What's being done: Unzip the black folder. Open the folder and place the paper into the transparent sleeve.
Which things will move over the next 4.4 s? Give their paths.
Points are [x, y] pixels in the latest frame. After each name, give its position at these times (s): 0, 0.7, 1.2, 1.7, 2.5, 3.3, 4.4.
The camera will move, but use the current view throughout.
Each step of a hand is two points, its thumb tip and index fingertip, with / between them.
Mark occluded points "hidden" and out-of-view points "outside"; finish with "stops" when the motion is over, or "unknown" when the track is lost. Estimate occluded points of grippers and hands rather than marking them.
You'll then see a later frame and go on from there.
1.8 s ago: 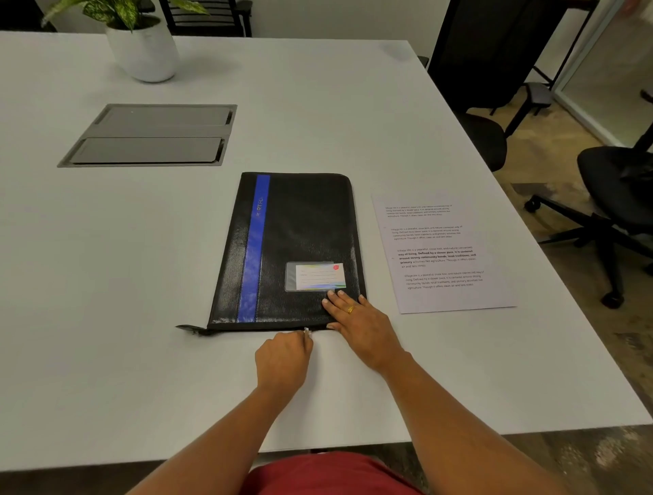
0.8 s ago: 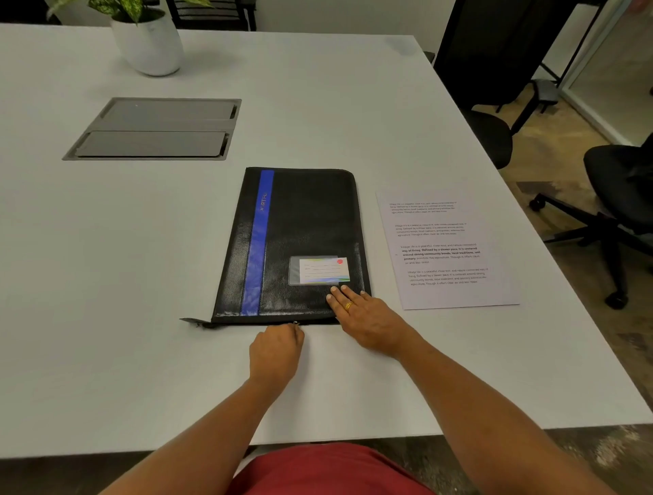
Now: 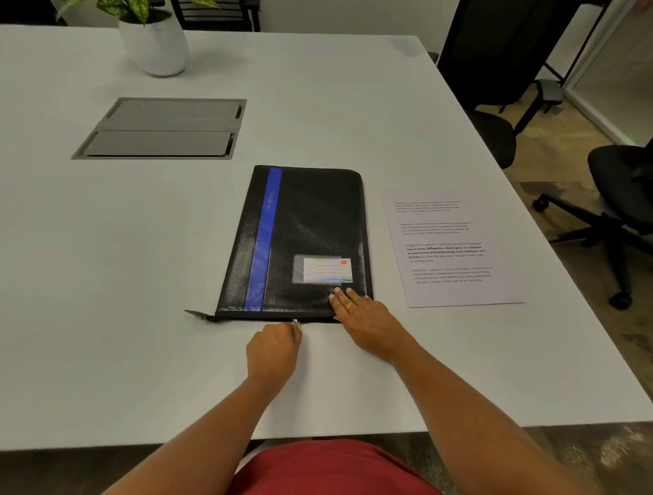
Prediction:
black zip folder with blue stripe: [300, 243] [304, 242] [305, 243] [304, 244] [305, 244] [306, 242] [216, 244]
left hand: [292, 320]/[284, 337] [237, 324]/[233, 342] [209, 330]/[202, 353] [213, 335]/[204, 365] [288, 318]/[258, 280] [291, 316]/[261, 282] [101, 171]/[111, 161]
right hand: [340, 315]/[331, 291] [354, 313]/[339, 290] [353, 312]/[341, 288] [343, 308]/[346, 291] [349, 276]/[352, 265] [374, 269]/[376, 267] [197, 217]/[186, 210]

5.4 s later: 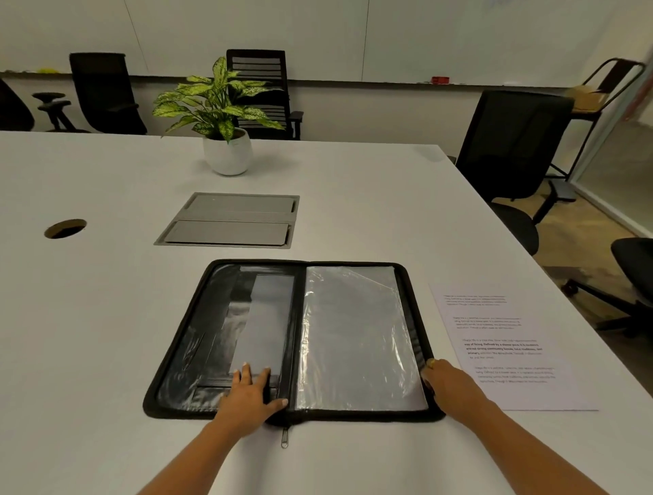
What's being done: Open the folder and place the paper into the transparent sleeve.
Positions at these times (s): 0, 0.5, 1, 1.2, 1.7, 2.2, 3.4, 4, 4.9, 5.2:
black zip folder with blue stripe: [298, 337] [298, 338] [296, 336] [291, 333] [289, 316] [305, 327] [320, 337] [320, 334] [315, 322] [315, 322]
left hand: [286, 396]/[266, 361] [285, 403]/[263, 360] [274, 380]/[257, 354] [294, 387]/[274, 355] [299, 409]/[273, 372] [283, 394]/[265, 365] [293, 398]/[277, 363] [317, 392]/[303, 359] [481, 340]/[459, 341] [480, 336]/[463, 340]
right hand: [434, 379]/[421, 379] [429, 373]/[416, 363] [412, 392]/[402, 382] [389, 418]/[389, 406] [382, 403]/[384, 382] [357, 431]/[380, 425] [374, 457]/[404, 470] [402, 419]/[418, 442] [554, 370]/[577, 362] [550, 362]/[567, 365]

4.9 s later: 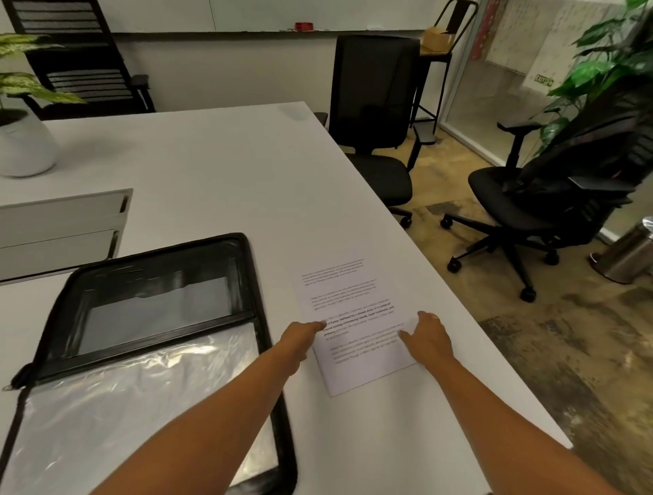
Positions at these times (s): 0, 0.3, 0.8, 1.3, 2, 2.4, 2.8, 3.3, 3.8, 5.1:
printed white paper sheets: [352, 314] [352, 312] [352, 312] [349, 258] [346, 300] [351, 312] [349, 312] [347, 315] [348, 317] [316, 317]
left hand: [326, 323]/[313, 327] [328, 318]/[318, 323] [311, 327]/[311, 329] [294, 280]/[297, 270] [290, 308]/[291, 307] [258, 372]/[241, 372] [260, 383]/[245, 383] [238, 396]/[241, 394] [242, 386]/[239, 391] [243, 410]/[237, 406]
right hand: [399, 329]/[420, 313] [397, 322]/[414, 318] [406, 320]/[405, 311] [400, 309]/[404, 299] [395, 320]/[392, 313] [395, 335]/[394, 327] [391, 338]/[390, 329] [389, 339]/[386, 332] [390, 342]/[386, 335] [363, 323]/[361, 320]

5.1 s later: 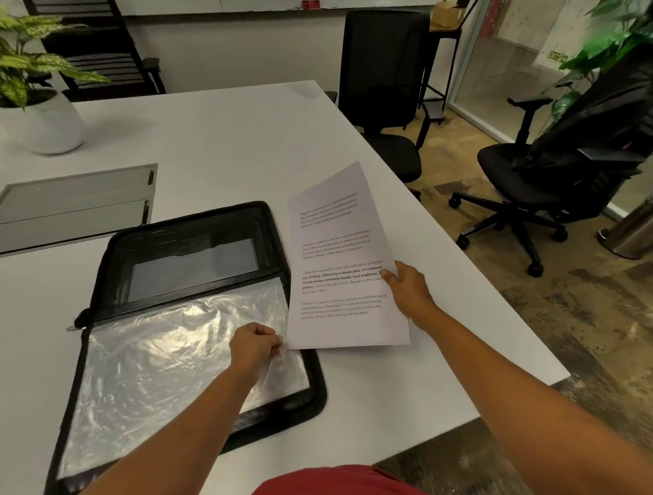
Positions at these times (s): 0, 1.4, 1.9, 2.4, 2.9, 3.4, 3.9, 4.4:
printed white paper sheets: [340, 263] [333, 293] [333, 291] [332, 295] [332, 300] [327, 308] [322, 312] [299, 320]
left hand: [277, 344]/[273, 338] [294, 371]/[300, 372] [294, 367]/[301, 366] [299, 361]/[301, 363] [303, 364]/[302, 363] [308, 362]/[310, 360] [297, 425]/[297, 412] [310, 370]/[306, 370]
right hand: [383, 267]/[380, 267] [355, 315]/[377, 300] [343, 358]/[332, 339] [334, 376]/[317, 366] [325, 381]/[313, 356] [323, 361]/[311, 353] [381, 313]/[397, 296] [362, 312]/[376, 294]

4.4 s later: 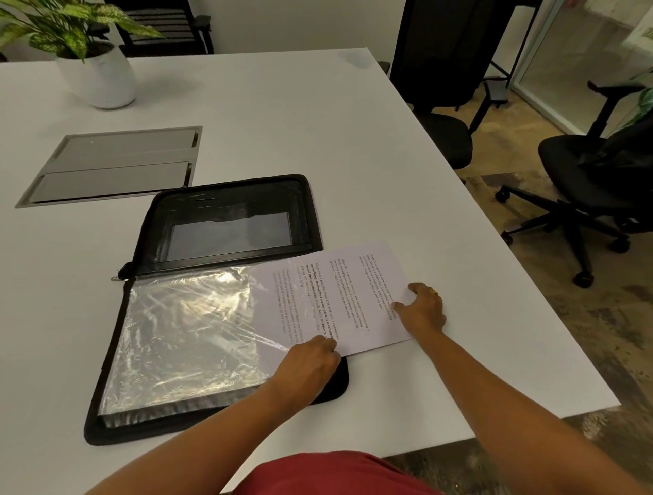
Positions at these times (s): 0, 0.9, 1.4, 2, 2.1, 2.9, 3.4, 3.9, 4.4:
printed white paper sheets: [329, 301] [247, 317] [211, 327] [204, 328] [205, 328] [214, 324] [213, 326] [208, 329] [260, 314]
left hand: [335, 353]/[330, 352] [334, 345]/[337, 336] [329, 348]/[333, 340] [316, 344]/[320, 336] [282, 331]/[286, 323] [210, 355]/[193, 318] [206, 364]/[193, 325] [205, 368]/[193, 327] [216, 343]/[209, 320]
right hand: [393, 302]/[410, 285] [330, 313]/[338, 302] [311, 299]/[307, 300] [302, 306]/[304, 306] [299, 307]/[307, 302] [295, 325]/[311, 311] [331, 343]/[329, 330] [235, 404]/[238, 395] [337, 334]/[344, 331]

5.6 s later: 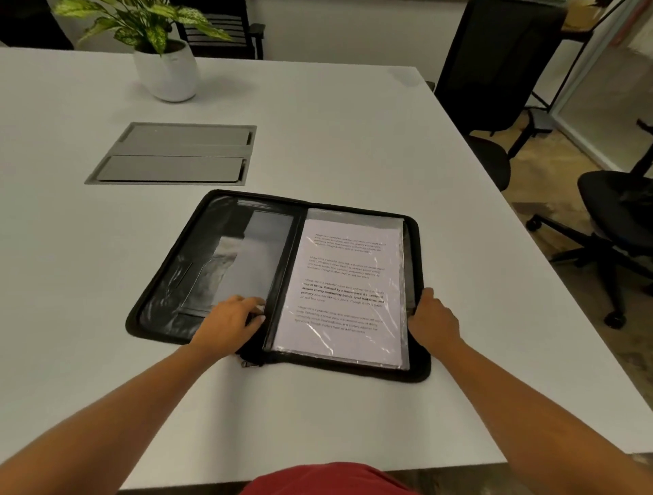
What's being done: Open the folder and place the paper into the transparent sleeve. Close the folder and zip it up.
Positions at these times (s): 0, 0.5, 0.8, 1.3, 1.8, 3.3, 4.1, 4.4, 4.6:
black zip folder with blue stripe: [289, 279] [281, 278] [277, 282] [276, 282] [275, 282] [354, 280] stops
left hand: [264, 312]/[265, 295] [246, 314]/[227, 286] [243, 324]/[221, 297] [192, 319]/[154, 312] [139, 311]/[135, 327] [286, 345]/[276, 336] [268, 366]/[270, 361] [270, 366]/[272, 363] [269, 367]/[271, 366]
right hand: [414, 308]/[420, 303] [419, 324]/[417, 331] [417, 311]/[422, 316] [400, 327]/[422, 313] [398, 321]/[425, 306] [422, 300]/[437, 297] [386, 348]/[409, 316] [368, 357]/[394, 332] [309, 366]/[323, 356]

